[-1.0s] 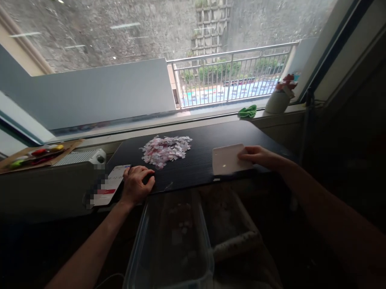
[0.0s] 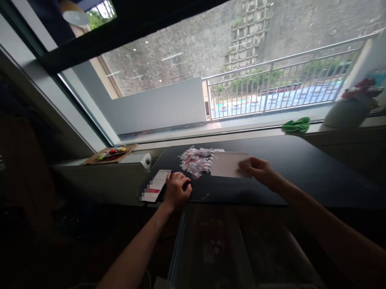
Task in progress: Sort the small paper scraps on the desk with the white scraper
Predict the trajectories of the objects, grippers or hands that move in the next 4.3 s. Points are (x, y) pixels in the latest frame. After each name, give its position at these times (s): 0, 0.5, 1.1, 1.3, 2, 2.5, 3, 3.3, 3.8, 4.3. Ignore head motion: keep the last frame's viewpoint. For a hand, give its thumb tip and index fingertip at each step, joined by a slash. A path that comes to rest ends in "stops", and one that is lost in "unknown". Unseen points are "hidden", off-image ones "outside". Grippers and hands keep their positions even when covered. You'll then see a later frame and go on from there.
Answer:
white plastic scraper: (230, 165) (221, 165) (230, 172) (236, 173) (232, 182) (227, 186) (232, 171) (231, 171) (223, 171) (251, 170)
left hand: (188, 184)/(191, 183) (189, 184)/(191, 184) (188, 185)/(191, 184) (189, 184)/(191, 184) (189, 184)/(191, 184) (189, 184)/(190, 184) (189, 184)/(191, 184) (189, 185)/(190, 184) (189, 184)/(191, 184) (201, 184)/(204, 183)
right hand: (237, 164)/(237, 165) (227, 167)/(228, 168) (239, 173)/(240, 175) (247, 174)/(247, 175) (239, 180)/(238, 180) (234, 185)/(233, 184) (240, 172)/(241, 175) (239, 172)/(239, 175) (234, 171)/(234, 173) (261, 171)/(262, 173)

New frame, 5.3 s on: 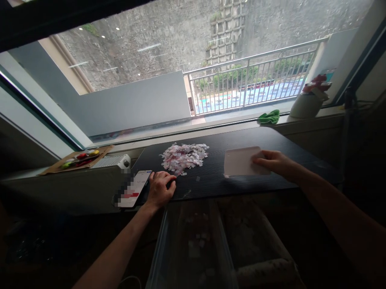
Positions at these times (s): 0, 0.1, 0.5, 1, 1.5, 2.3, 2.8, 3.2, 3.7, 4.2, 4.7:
white plastic scraper: (243, 161) (244, 157) (239, 166) (245, 170) (248, 173) (195, 163) (225, 163) (229, 165) (224, 164) (230, 166) (228, 165)
right hand: (251, 161)/(249, 160) (253, 158)/(252, 158) (246, 165)/(247, 165) (253, 169)/(251, 169) (256, 171)/(254, 172) (201, 162)/(205, 162) (232, 163)/(235, 162) (235, 165)/(238, 165) (232, 165)/(235, 166) (238, 165)/(240, 165) (237, 166)/(237, 165)

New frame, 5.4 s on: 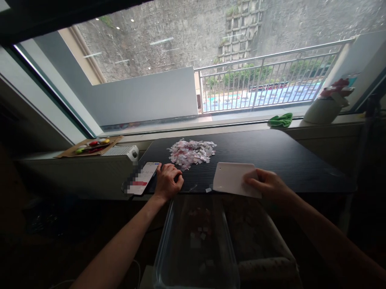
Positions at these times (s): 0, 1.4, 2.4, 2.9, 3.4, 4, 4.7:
white plastic scraper: (235, 179) (230, 148) (219, 168) (216, 170) (220, 160) (194, 164) (195, 166)
left hand: (180, 175)/(182, 176) (180, 175)/(182, 176) (180, 175)/(183, 176) (180, 175)/(183, 176) (179, 174)/(181, 177) (172, 176)/(176, 176) (173, 183)/(176, 178)
right hand: (246, 179)/(244, 179) (234, 152)/(235, 148) (229, 167)/(226, 165) (228, 168)/(225, 166) (228, 162)/(227, 160) (201, 166)/(202, 164) (203, 168)/(202, 165)

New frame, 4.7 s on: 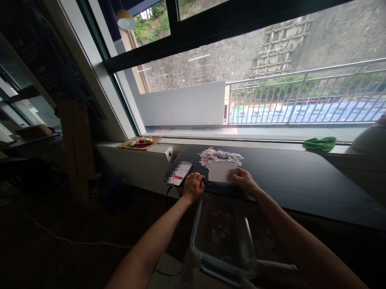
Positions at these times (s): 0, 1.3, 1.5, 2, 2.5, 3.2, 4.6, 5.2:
white plastic scraper: (223, 172) (245, 169) (246, 168) (242, 171) (260, 173) (256, 171) (271, 184) (262, 176)
left hand: (202, 183)/(204, 180) (208, 173)/(210, 174) (214, 176)/(216, 176) stops
right hand: (230, 175)/(229, 173) (252, 173)/(251, 171) (254, 172)/(254, 171) (250, 175)/(249, 174) (267, 178)/(266, 176) (264, 176)/(262, 173) (281, 190)/(281, 186) (271, 181)/(272, 176)

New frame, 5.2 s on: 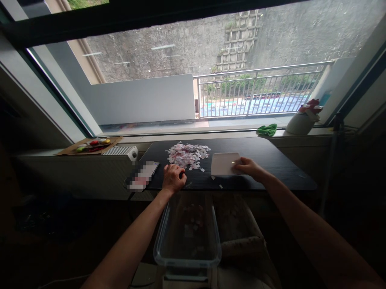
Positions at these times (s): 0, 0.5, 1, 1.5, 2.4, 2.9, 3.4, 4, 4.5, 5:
white plastic scraper: (225, 165) (232, 169) (223, 172) (228, 167) (212, 164) (210, 164) (208, 165) (209, 164) (209, 167) (207, 170)
left hand: (183, 174)/(185, 174) (184, 175)/(187, 172) (184, 175)/(186, 173) (197, 175)/(200, 170) (191, 175)/(194, 175) (187, 172)/(190, 173) (187, 173)/(191, 174) (190, 177)/(194, 179) (184, 178)/(187, 177) (184, 178)/(187, 177)
right hand: (232, 168)/(233, 163) (240, 173)/(239, 168) (232, 174)/(231, 168) (235, 170)/(236, 165) (218, 167)/(219, 166) (217, 168)/(218, 167) (215, 169)/(217, 167) (216, 168)/(218, 167) (216, 171)/(216, 168) (215, 173)/(216, 170)

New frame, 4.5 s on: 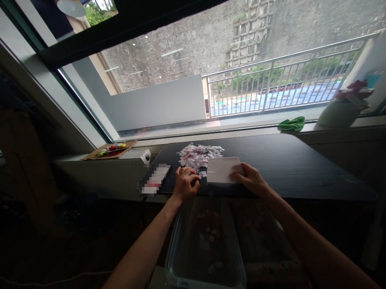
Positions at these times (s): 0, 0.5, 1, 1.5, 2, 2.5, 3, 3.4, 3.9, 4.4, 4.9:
white plastic scraper: (224, 170) (223, 174) (221, 175) (219, 178) (227, 166) (225, 167) (225, 166) (221, 168) (220, 171) (225, 168) (219, 170)
right hand: (232, 175)/(233, 171) (232, 178)/(232, 174) (231, 179)/(232, 175) (228, 182)/(230, 178) (232, 170)/(235, 168) (233, 171)/(234, 170) (232, 171)/(234, 169) (228, 174)/(230, 172) (228, 176)/(232, 175) (233, 172)/(236, 171) (226, 175)/(229, 173)

